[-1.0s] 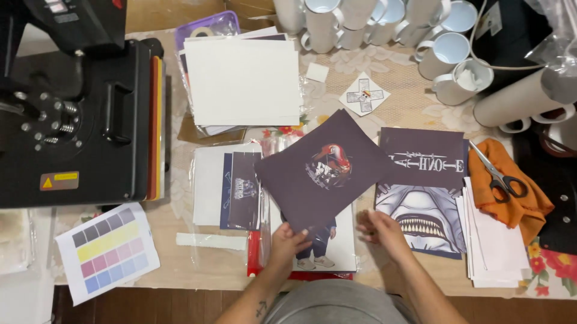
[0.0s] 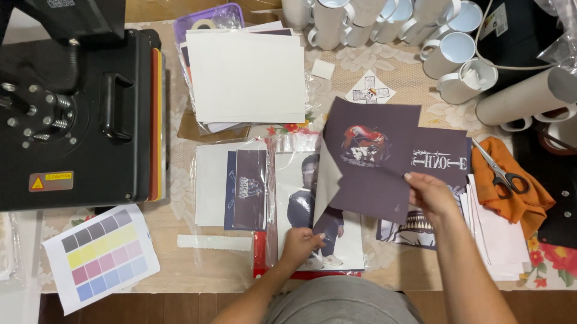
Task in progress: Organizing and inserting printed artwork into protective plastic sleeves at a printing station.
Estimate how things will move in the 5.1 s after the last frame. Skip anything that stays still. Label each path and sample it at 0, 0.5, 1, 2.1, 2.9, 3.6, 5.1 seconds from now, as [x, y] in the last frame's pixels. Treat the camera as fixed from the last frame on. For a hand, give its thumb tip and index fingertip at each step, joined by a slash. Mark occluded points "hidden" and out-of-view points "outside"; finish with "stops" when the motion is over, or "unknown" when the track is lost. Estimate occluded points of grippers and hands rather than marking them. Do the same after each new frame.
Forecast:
dark print with red apple artwork: [370, 160] [435, 98] [419, 185] stops
dark print with Batman logo: hidden [328, 171] [328, 169] [365, 58] [352, 58] [336, 77] [326, 87]
clear plastic sleeve: [311, 205] [311, 205] [311, 205] [311, 205] [324, 170] [322, 183] [322, 188]
left hand: [324, 235]/[320, 244] [321, 234]/[311, 240] [302, 213]/[296, 223] [324, 153]/[319, 148] [320, 147]/[324, 147] [294, 149]/[291, 146] [284, 139]/[281, 138]
right hand: [405, 178]/[408, 175] [484, 122]/[488, 121] [456, 193]/[465, 189] [393, 89]/[393, 91] [384, 80]/[383, 83] [368, 89]/[368, 90] [356, 81]/[357, 82]

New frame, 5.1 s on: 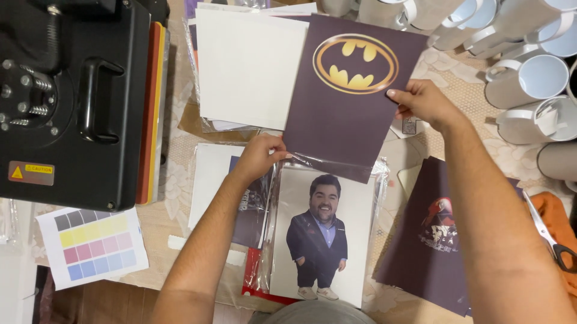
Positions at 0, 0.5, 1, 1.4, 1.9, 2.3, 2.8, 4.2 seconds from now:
dark print with red apple artwork: [439, 236] [439, 236] [439, 236] [439, 236] [439, 236] [439, 236] [445, 235] [449, 90]
dark print with Batman logo: [352, 97] [353, 111] [336, 165] [332, 166] [326, 203] [320, 244] stops
left hand: [291, 156]/[287, 155] [291, 157]/[289, 154] [294, 155]/[292, 153] [295, 155]/[293, 153] [293, 156]/[291, 154] [290, 156]/[289, 153] [404, 231]/[391, 213] [323, 171]/[325, 162]
right hand: [390, 98]/[390, 98] [391, 116]/[391, 118] [366, 161]/[368, 153] [358, 112]/[361, 97] [348, 146]/[341, 139] [333, 177]/[347, 182] [453, 247]/[488, 243] [449, 141]/[447, 145]

